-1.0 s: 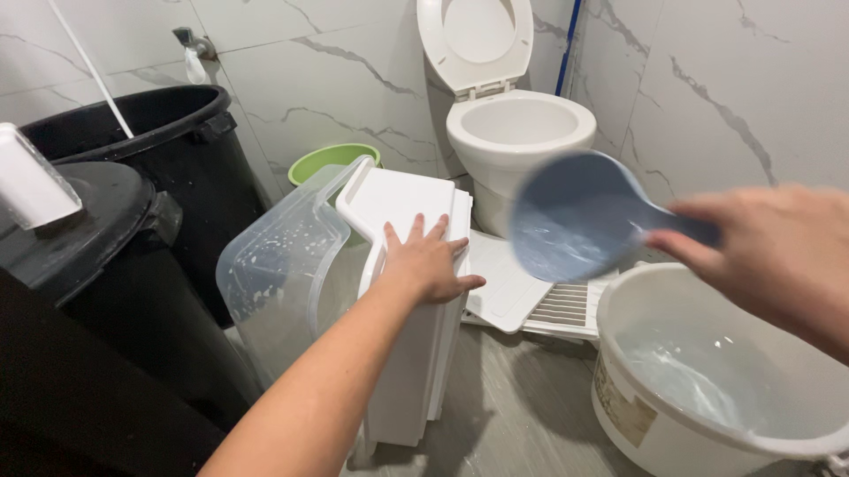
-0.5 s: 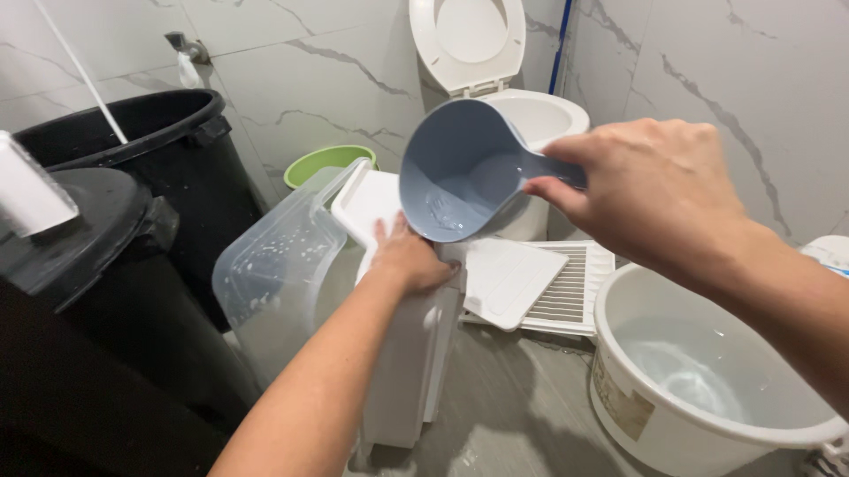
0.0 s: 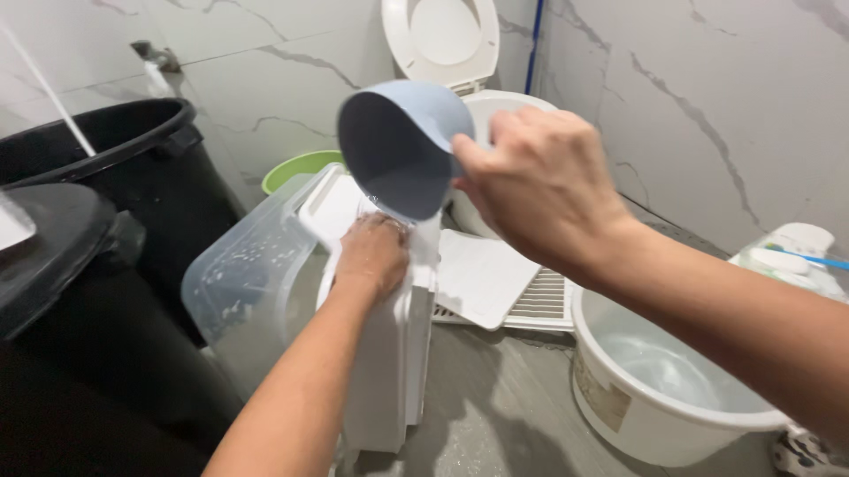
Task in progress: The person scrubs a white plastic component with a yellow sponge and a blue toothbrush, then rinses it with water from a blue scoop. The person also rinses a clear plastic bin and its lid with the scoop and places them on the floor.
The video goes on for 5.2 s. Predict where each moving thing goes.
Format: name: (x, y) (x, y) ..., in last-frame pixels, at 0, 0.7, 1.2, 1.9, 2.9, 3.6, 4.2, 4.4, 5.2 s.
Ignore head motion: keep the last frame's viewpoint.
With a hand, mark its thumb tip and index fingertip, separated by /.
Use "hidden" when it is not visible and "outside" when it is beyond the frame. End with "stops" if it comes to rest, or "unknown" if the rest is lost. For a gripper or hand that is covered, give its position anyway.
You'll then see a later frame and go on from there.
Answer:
blue plastic water scoop: (402, 148) (651, 275) (639, 330) (655, 327) (655, 327) (655, 327) (655, 327) (636, 329) (641, 348)
white plastic bin: (385, 325) (376, 312) (367, 314) (355, 333) (389, 387) (431, 393) (413, 369) stops
clear plastic bin lid: (252, 291) (252, 291) (231, 312) (234, 316) (225, 261) (321, 229) (355, 208) (352, 209) (362, 305)
left hand: (406, 235)/(397, 237) (351, 281)/(328, 238) (290, 321)/(264, 284) (281, 359)/(209, 285) (256, 194)/(260, 136) (436, 165)/(444, 153) (354, 166)/(364, 137) (367, 165)/(381, 144) (410, 347)/(450, 314)
right hand: (457, 182)/(481, 160) (703, 260)/(736, 271) (683, 335)/(698, 336) (305, 321)/(322, 260) (526, 356)/(527, 314) (552, 428)/(550, 403) (565, 330)/(569, 332) (635, 326)/(675, 336) (698, 372)/(714, 380)

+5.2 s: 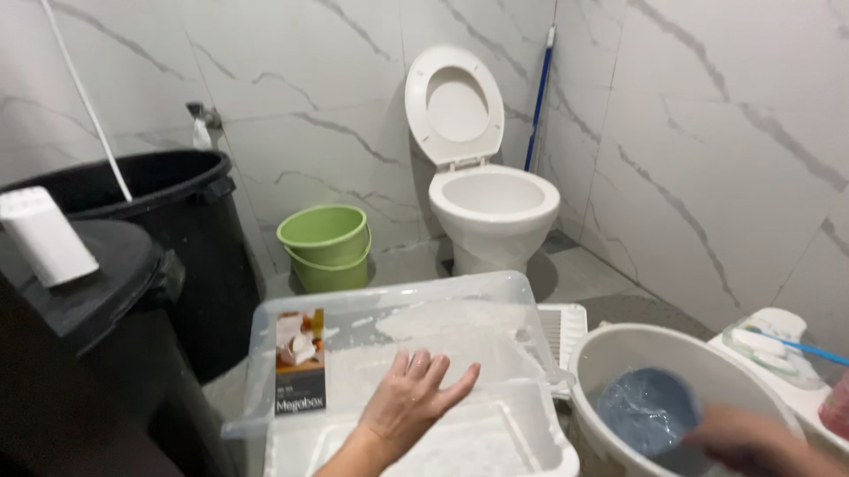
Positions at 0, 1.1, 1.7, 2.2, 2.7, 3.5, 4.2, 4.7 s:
blue plastic water scoop: (646, 412) (478, 193) (543, 196) (474, 175) (514, 146) (662, 403) (647, 408) (600, 342)
clear plastic bin lid: (398, 351) (392, 313) (399, 302) (388, 285) (390, 274) (385, 277) (390, 264) (394, 265)
left hand: (437, 395)/(476, 365) (426, 335)/(482, 310) (430, 327)/(481, 303) (417, 307)/(464, 293) (424, 273)/(465, 255) (374, 249)/(402, 219) (347, 228)/(371, 184) (345, 268)/(368, 220)
right hand: (702, 439)/(718, 448) (502, 209)/(534, 219) (551, 241)/(544, 237) (525, 205)/(515, 192) (570, 172)/(564, 169) (724, 389)/(733, 401) (709, 421)/(705, 410) (691, 381)/(691, 375)

